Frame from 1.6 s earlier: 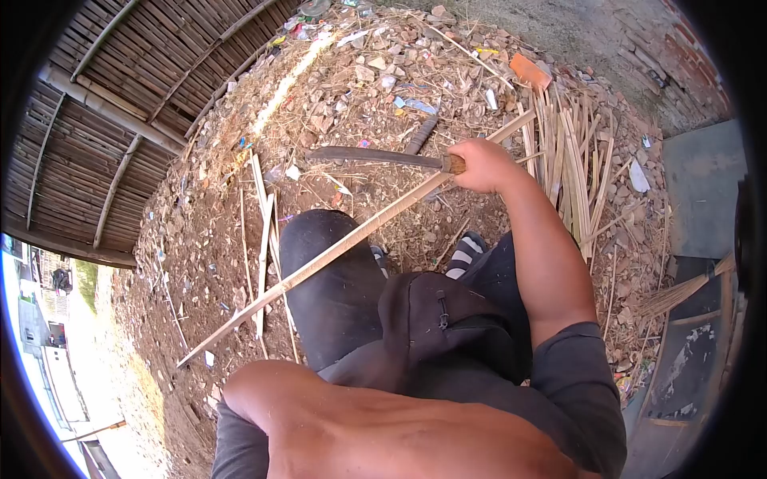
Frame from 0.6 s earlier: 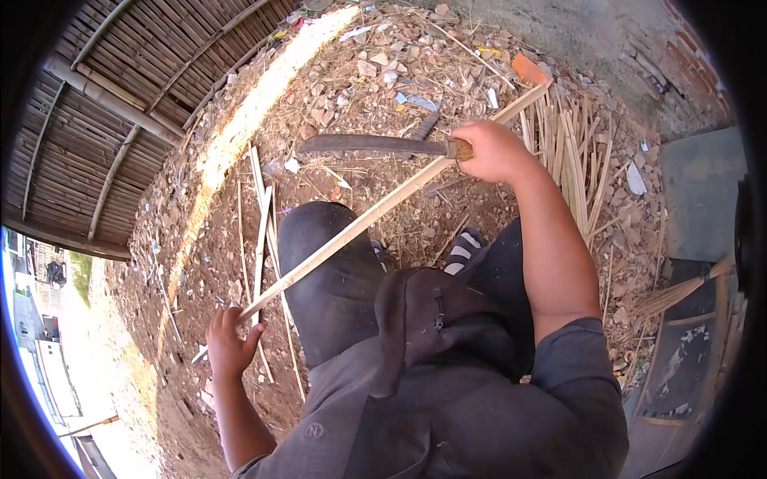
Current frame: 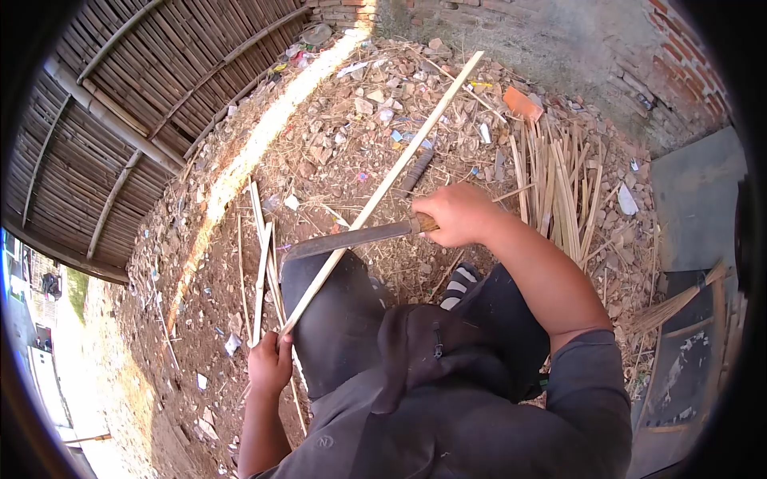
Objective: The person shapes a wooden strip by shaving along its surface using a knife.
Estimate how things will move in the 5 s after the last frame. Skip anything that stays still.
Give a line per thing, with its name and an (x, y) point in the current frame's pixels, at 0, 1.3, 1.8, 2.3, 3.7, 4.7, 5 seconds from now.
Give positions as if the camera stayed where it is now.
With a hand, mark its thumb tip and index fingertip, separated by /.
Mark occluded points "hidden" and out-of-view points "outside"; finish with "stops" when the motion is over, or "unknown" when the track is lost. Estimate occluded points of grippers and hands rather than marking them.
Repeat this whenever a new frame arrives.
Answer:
long knife with wooden handle: (369, 235) (371, 247) (368, 223) (396, 170) (374, 247) (391, 203) (410, 164)
long bamboo strip: (369, 208) (380, 216) (379, 213) (379, 207) stops
right hand: (427, 232)/(431, 214) (439, 232)/(432, 225) (434, 227)/(431, 216) (446, 212)/(447, 204) (441, 226)/(434, 216) (451, 214)/(448, 205) (463, 196)/(463, 187)

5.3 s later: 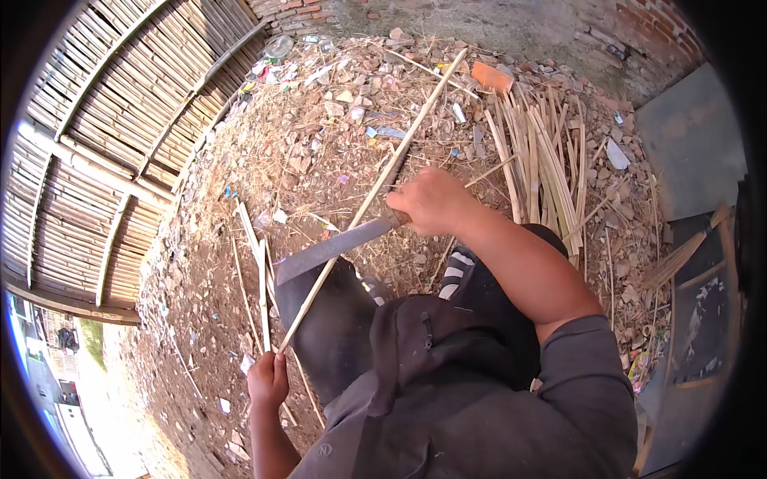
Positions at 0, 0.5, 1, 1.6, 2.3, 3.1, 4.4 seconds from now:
long knife with wooden handle: (350, 239) (358, 218) (368, 192) (412, 130) (413, 124) (355, 178) (339, 216)
long bamboo strip: (364, 207) (357, 205) (361, 212) (354, 211) (366, 216) (344, 216) (348, 219)
left hand: (278, 355)/(275, 369) (275, 362)/(271, 376) (275, 365)/(270, 377) (268, 363)/(265, 375) (267, 365)/(262, 377) (295, 333)/(290, 350) (295, 331)/(288, 346)
right hand: (416, 211)/(411, 202) (426, 204)/(422, 196) (437, 190)/(434, 180) (445, 171)/(447, 164) (452, 164)/(457, 151) (410, 204)/(406, 196) (403, 226)/(403, 218)

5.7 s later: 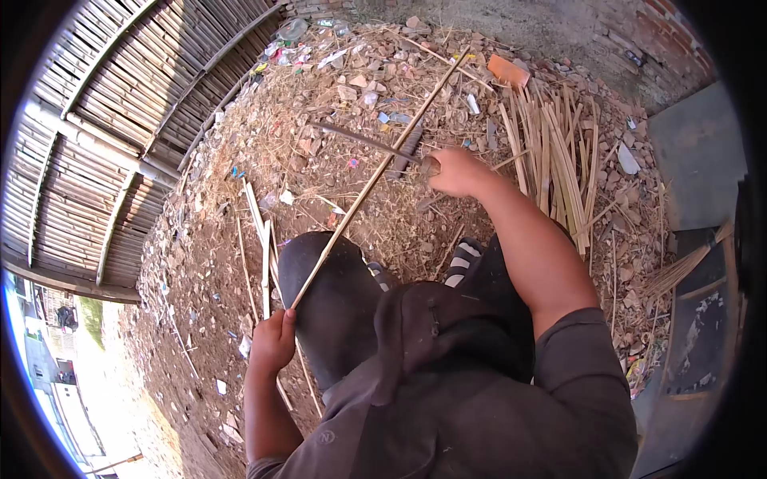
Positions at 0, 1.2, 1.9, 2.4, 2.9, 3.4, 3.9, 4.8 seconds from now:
long knife with wooden handle: (381, 145) (369, 173) (374, 153) (378, 155) (384, 148) (386, 146) (381, 148) (409, 122)
left hand: (291, 310)/(285, 328) (291, 313)/(285, 327) (290, 317)/(284, 330) (287, 323)/(283, 336) (280, 329)/(277, 343) (274, 336)/(271, 350) (266, 347)/(266, 358) (264, 354)/(263, 365)
right hand: (433, 186)/(430, 176) (429, 194)/(427, 185) (431, 191)/(428, 183) (438, 181)/(435, 172) (443, 174)/(442, 164) (446, 173)/(445, 162) (444, 174)/(441, 164) (459, 159)/(457, 148)

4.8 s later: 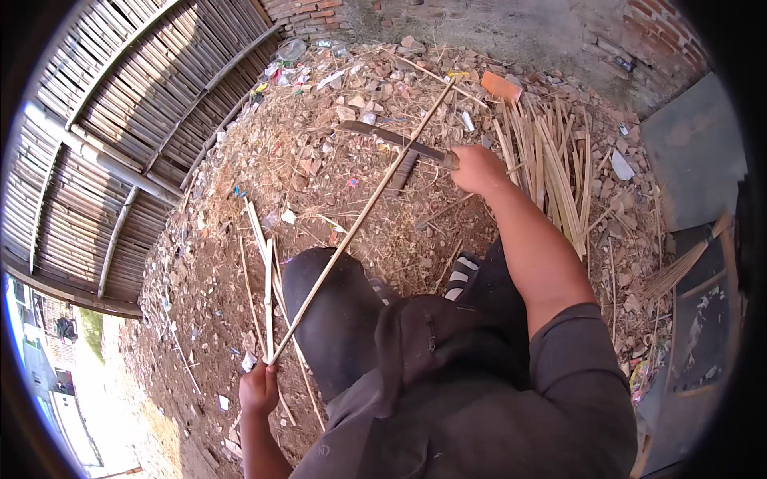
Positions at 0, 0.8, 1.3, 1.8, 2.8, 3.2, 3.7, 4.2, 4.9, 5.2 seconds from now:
long knife with wooden handle: (405, 141) (391, 142) (365, 213) (384, 166) (393, 154) (369, 196) (417, 139) (384, 192) (393, 167) (442, 123)
long bamboo strip: (361, 219) (355, 215) (351, 232) (347, 247) (339, 253) (339, 249) (343, 262) (332, 259) (328, 255) (328, 265)
left hand: (269, 366)/(268, 377) (297, 351)/(284, 354) (290, 344)/(282, 356) (278, 356)/(270, 368) (266, 374)/(261, 386) (269, 372)/(264, 384) (261, 379)/(257, 391) (259, 385)/(255, 396) (263, 385)/(259, 396) (252, 389)/(249, 398)
right hand: (453, 175)/(452, 165) (447, 175)/(444, 159) (434, 201)/(428, 192) (444, 193)/(441, 184) (449, 182)/(446, 170) (432, 201)/(426, 191) (459, 177)/(460, 168) (453, 192)/(446, 185) (450, 190)/(448, 180) (476, 163)/(478, 157)

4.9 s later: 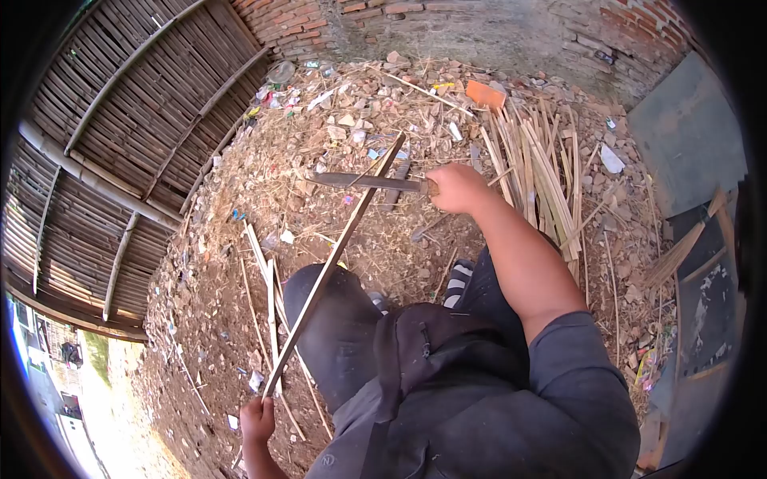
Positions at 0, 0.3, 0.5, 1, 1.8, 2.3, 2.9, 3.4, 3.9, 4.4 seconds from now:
long knife with wooden handle: (381, 182) (426, 136) (471, 132) (446, 118) (365, 197) (395, 145) (354, 225) (358, 231) (387, 146) (368, 153)
long bamboo strip: (326, 271) (326, 281) (318, 274) (327, 260) (351, 255) (354, 254) (345, 249) (350, 250) (349, 247) (349, 254)
left hand: (269, 399)/(266, 409) (259, 403)/(256, 412) (259, 405)/(258, 414) (279, 384)/(278, 392) (301, 359)/(291, 369) (294, 355)/(286, 370) (297, 355)/(290, 372) (296, 359)/(289, 375) (298, 353)/(291, 369) (308, 360)/(284, 355)
right hand: (437, 200)/(435, 190) (462, 171)/(464, 166) (475, 159)/(479, 162) (454, 160)/(460, 158) (417, 212)/(417, 202) (431, 182)/(432, 173) (416, 219)/(412, 211) (419, 209)/(416, 200) (418, 192)/(426, 185) (386, 208)/(388, 205)

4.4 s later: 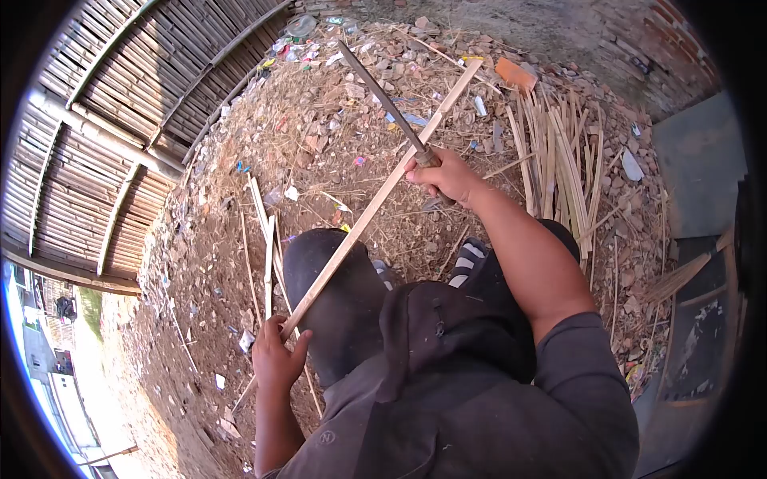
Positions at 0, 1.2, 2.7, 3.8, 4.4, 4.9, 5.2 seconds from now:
long knife with wooden handle: (395, 114) (358, 183) (343, 203) (348, 199) (349, 216) (364, 174) (349, 220)
long bamboo strip: (363, 222) (372, 192) (359, 193) (361, 191) (369, 198) (366, 193) (374, 188)
left hand: (306, 333)/(280, 325) (304, 317)/(293, 334) stops
right hand: (409, 176)/(411, 173) (419, 202)/(417, 189) (409, 212)/(406, 205) (411, 210)/(409, 203) (412, 216)/(409, 209) (420, 198)/(416, 190) (414, 207)/(415, 201)

